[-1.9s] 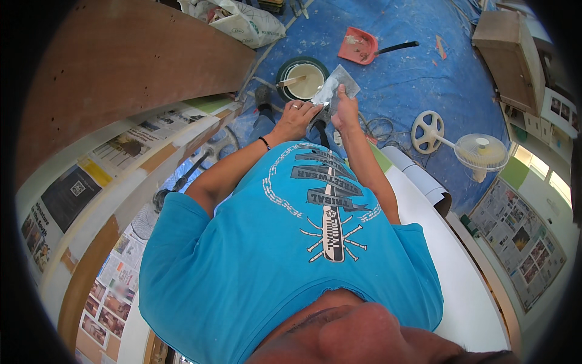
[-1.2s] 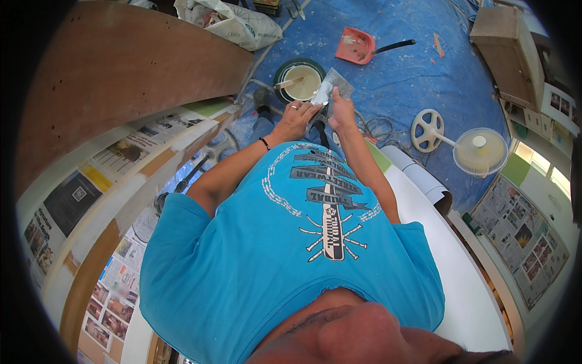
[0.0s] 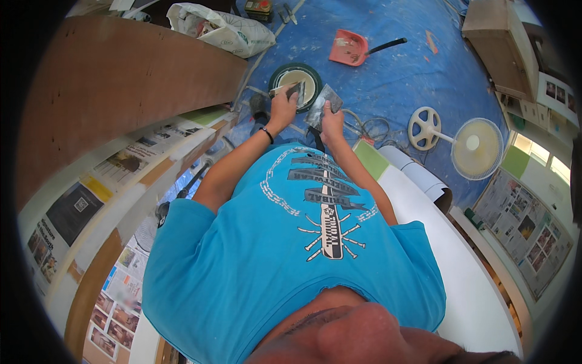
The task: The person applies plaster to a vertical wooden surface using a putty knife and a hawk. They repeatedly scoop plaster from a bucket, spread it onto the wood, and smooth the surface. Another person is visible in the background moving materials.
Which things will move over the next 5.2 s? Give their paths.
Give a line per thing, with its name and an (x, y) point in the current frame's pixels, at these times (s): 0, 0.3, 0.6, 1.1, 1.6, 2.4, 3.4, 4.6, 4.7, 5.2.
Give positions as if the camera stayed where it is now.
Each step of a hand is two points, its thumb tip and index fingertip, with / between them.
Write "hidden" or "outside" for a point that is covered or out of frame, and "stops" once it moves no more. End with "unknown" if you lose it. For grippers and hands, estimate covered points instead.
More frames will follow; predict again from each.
small metal putty scraper: (295, 91) (287, 92) (287, 94) (281, 94) (293, 98) (275, 95) (298, 71) (199, 125) (180, 125) (207, 124)
wide metal plaster scraper: (326, 105) (330, 104) (327, 107) (290, 111) (292, 106) (314, 102) (331, 100) (217, 107) (198, 131) (225, 94)
left hand: (296, 93)/(293, 86) (284, 91)/(277, 88) (278, 92)/(282, 93) (289, 101)/(293, 106) (294, 100)/(291, 107) (270, 91)/(271, 102) (299, 71)/(297, 63) (200, 137)/(193, 116) (190, 142)/(184, 121) (212, 142)/(197, 130)
right hand: (327, 100)/(325, 99) (332, 103)/(334, 101) (324, 109)/(325, 96) (295, 119)/(288, 102) (298, 110)/(296, 95) (314, 104)/(317, 98) (328, 93)/(323, 99) (219, 116)/(203, 95) (207, 130)/(188, 111) (232, 96)/(204, 83)

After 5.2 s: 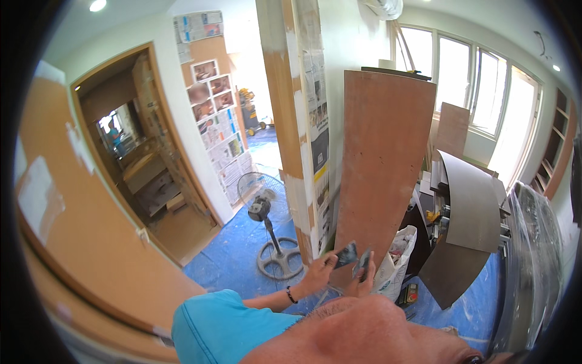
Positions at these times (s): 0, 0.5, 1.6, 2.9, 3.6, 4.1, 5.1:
small metal putty scraper: (346, 255) (334, 284) (303, 304) hidden (299, 298) (286, 302) (282, 303)
wide metal plaster scraper: (362, 265) (346, 291) (332, 285) (339, 312) (320, 302) (312, 318) (332, 296)
left hand: (337, 256)/(342, 249) (335, 289)/(335, 281) (302, 310)/(301, 291) (312, 300)/(314, 286) (291, 297)/(292, 291) (279, 297)/(285, 296) (275, 300)/(279, 294)
right hand: (360, 269)/(370, 253) (346, 299)/(352, 281) (330, 294)/(329, 275) (334, 309)/(319, 312) (323, 304)/(322, 293) (313, 320)/(303, 314) (335, 295)/(335, 284)

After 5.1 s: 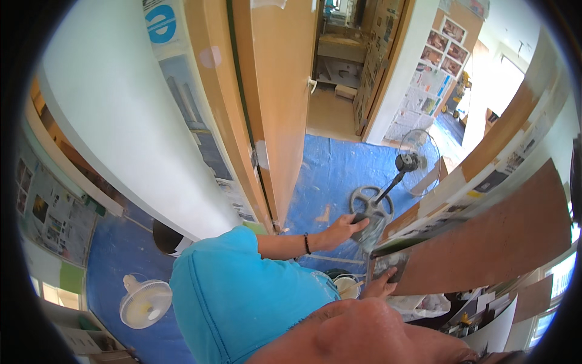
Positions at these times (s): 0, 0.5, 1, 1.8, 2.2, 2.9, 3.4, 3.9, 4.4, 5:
small metal putty scraper: (366, 229) (386, 239) (350, 237) (334, 257) (327, 250) (342, 275) (339, 270) hidden hidden hidden
wide metal plaster scraper: (389, 267) (386, 263) (367, 281) (334, 270) (327, 252) (342, 277) (339, 271) hidden hidden hidden
left hand: (368, 222)/(372, 223) (380, 244)/(390, 236) (347, 227)/(351, 231) (332, 260)/(332, 257) (328, 248)/(328, 243) (340, 272)/(342, 267) (334, 263)/(335, 257) (308, 241)/(308, 240) (300, 356)/(299, 348) outside
right hand: (394, 268)/(401, 263) (389, 267)/(404, 257) (379, 286)/(377, 281) (331, 292)/(331, 292) (261, 335)/(258, 335) (233, 305)/(228, 303) (236, 297)/(232, 293) (248, 313)/(244, 310) (215, 359)/(214, 354) outside

